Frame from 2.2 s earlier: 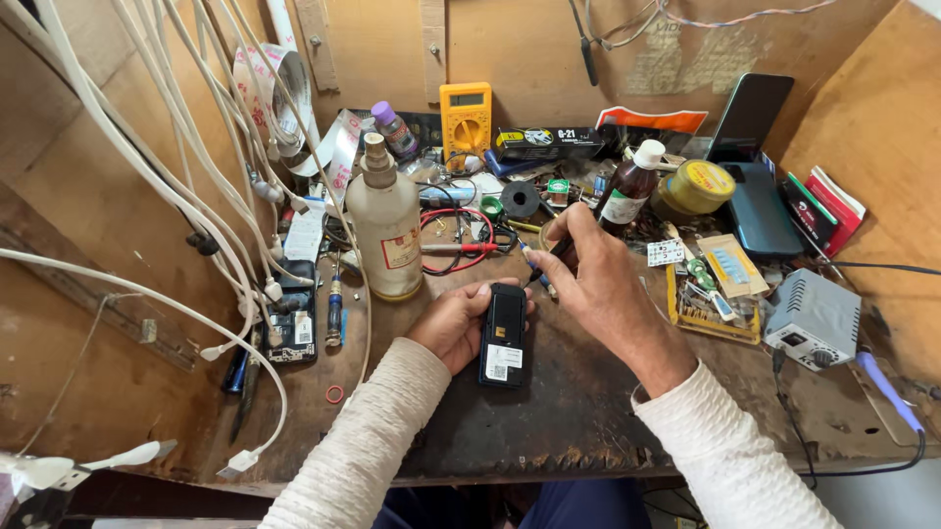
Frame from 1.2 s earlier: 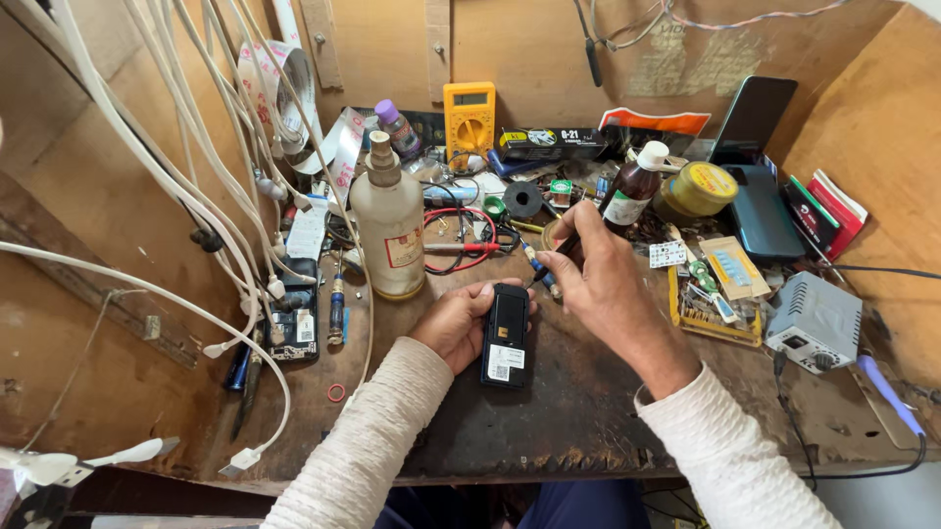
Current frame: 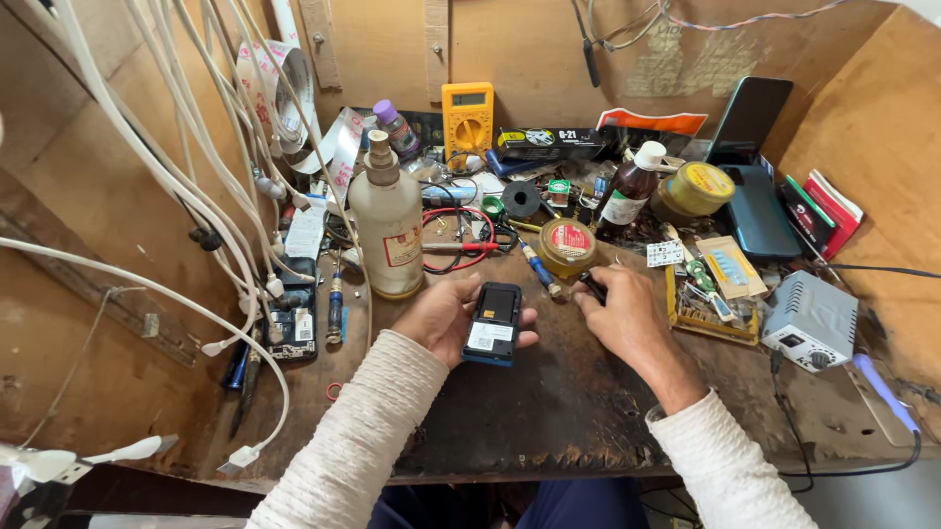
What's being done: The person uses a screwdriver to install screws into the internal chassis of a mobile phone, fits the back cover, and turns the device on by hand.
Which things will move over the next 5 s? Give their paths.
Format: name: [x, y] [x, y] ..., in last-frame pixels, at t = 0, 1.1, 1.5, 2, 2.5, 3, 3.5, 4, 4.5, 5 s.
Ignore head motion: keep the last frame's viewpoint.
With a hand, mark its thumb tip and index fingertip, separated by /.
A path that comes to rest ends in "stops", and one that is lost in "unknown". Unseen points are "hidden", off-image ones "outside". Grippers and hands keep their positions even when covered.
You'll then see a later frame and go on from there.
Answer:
black mobile phone with open back: [493, 323] [503, 338] [505, 340] [504, 339] [499, 331] [493, 309] stops
black precision screwdriver: [595, 289] [581, 300] [573, 297] [585, 273] [591, 271] [597, 268] [598, 266] stops
left hand: [473, 273]/[509, 291] [488, 282]/[520, 302] [492, 289]/[519, 302] [490, 288]/[519, 302] [495, 292]/[509, 299] [518, 320]/[484, 277] [513, 322]/[489, 291] [581, 297]/[573, 296] [577, 278]/[566, 286] [579, 290]/[568, 290]
right hand: [579, 294]/[583, 282] [572, 307]/[567, 280] [569, 310]/[568, 286] [569, 277]/[573, 268] [566, 275]/[570, 268] [572, 272]/[577, 274] [575, 270]/[580, 273] [579, 267]/[583, 280] stops

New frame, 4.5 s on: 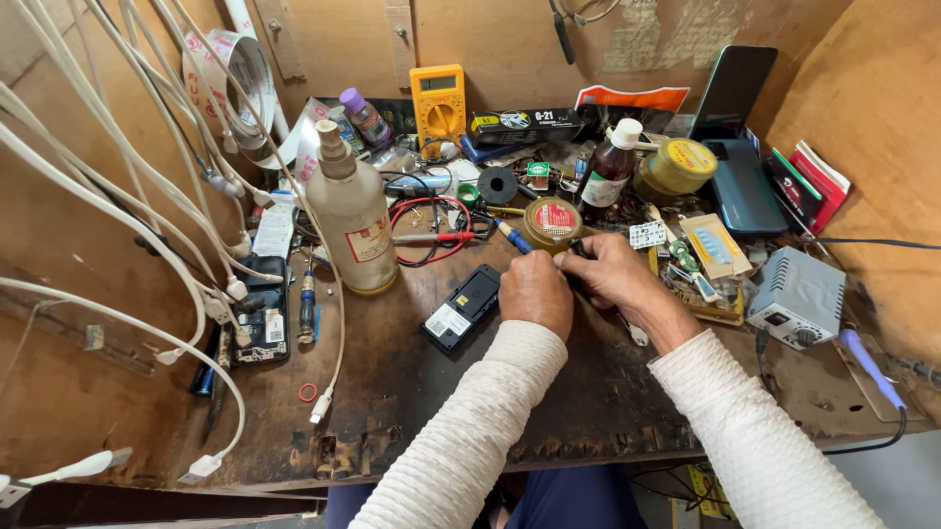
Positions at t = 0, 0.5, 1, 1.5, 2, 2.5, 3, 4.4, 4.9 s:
black mobile phone with open back: [463, 309] [463, 309] [463, 309] [463, 309] [463, 309] [469, 302] [473, 305] [491, 307] [493, 303]
black precision screwdriver: [582, 251] [585, 252] [585, 249] [585, 247] [609, 247] [591, 253] [600, 254] [511, 271] [538, 231]
left hand: [557, 267]/[546, 276] [559, 280]/[548, 280] [568, 267]/[567, 282] [568, 261]/[566, 277] [554, 305]/[552, 297] [481, 284]/[471, 255] [485, 331]/[446, 271] stops
right hand: [561, 257]/[565, 269] [559, 257]/[565, 268] [560, 252]/[565, 261] [562, 251]/[565, 259] [586, 255]/[589, 266] [567, 263]/[580, 243] [570, 243]/[589, 234] [486, 278]/[491, 269] [509, 235]/[509, 224]

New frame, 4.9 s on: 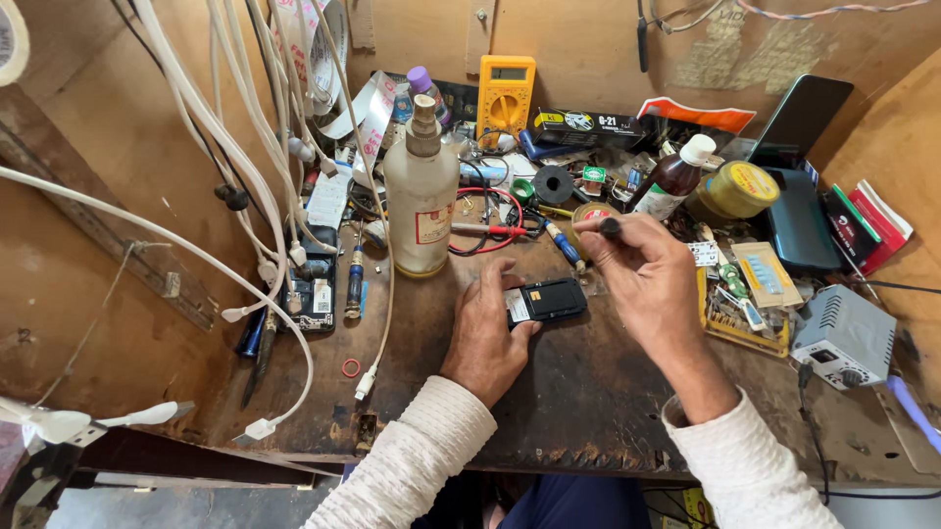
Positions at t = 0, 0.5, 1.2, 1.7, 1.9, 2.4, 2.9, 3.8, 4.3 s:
black precision screwdriver: [613, 235] [587, 255] [585, 259] [580, 260] [578, 259] [566, 251] [573, 253] [584, 259] [581, 257]
right hand: [584, 236]/[583, 225] [592, 248]/[605, 227] [579, 257]/[593, 232] [576, 255]/[590, 234] [574, 253]/[585, 231] [547, 244]/[568, 233] [561, 237]/[581, 223] [574, 249]/[585, 234] [569, 250]/[581, 233]

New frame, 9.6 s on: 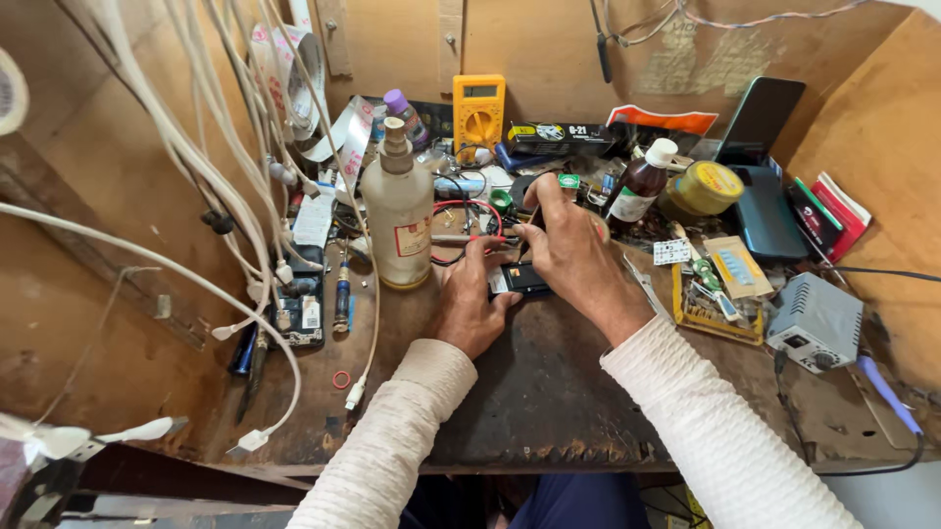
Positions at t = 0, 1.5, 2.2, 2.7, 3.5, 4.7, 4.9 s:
black precision screwdriver: [532, 225] [610, 304] [610, 304] [559, 277] [555, 280] [570, 262] [570, 263]
right hand: [523, 225]/[536, 199] [593, 312]/[605, 294] [590, 315]/[604, 303] [542, 279]/[551, 273] [532, 282]/[540, 276] [556, 259]/[566, 240] [555, 261]/[567, 242]

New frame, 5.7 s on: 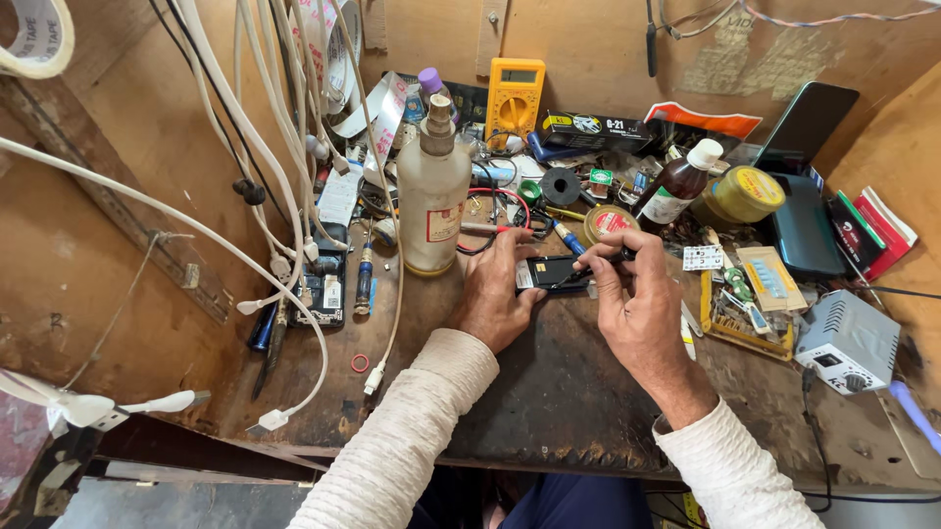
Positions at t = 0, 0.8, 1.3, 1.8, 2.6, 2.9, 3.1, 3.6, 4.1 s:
black precision screwdriver: [607, 262] [596, 257] [589, 250] [591, 250] [591, 249] [589, 248] [587, 249] [588, 249] [581, 242]
right hand: [592, 258]/[606, 239] [582, 256]/[600, 240] [570, 241]/[587, 229] [574, 245]/[592, 230] [574, 252]/[590, 226] stops

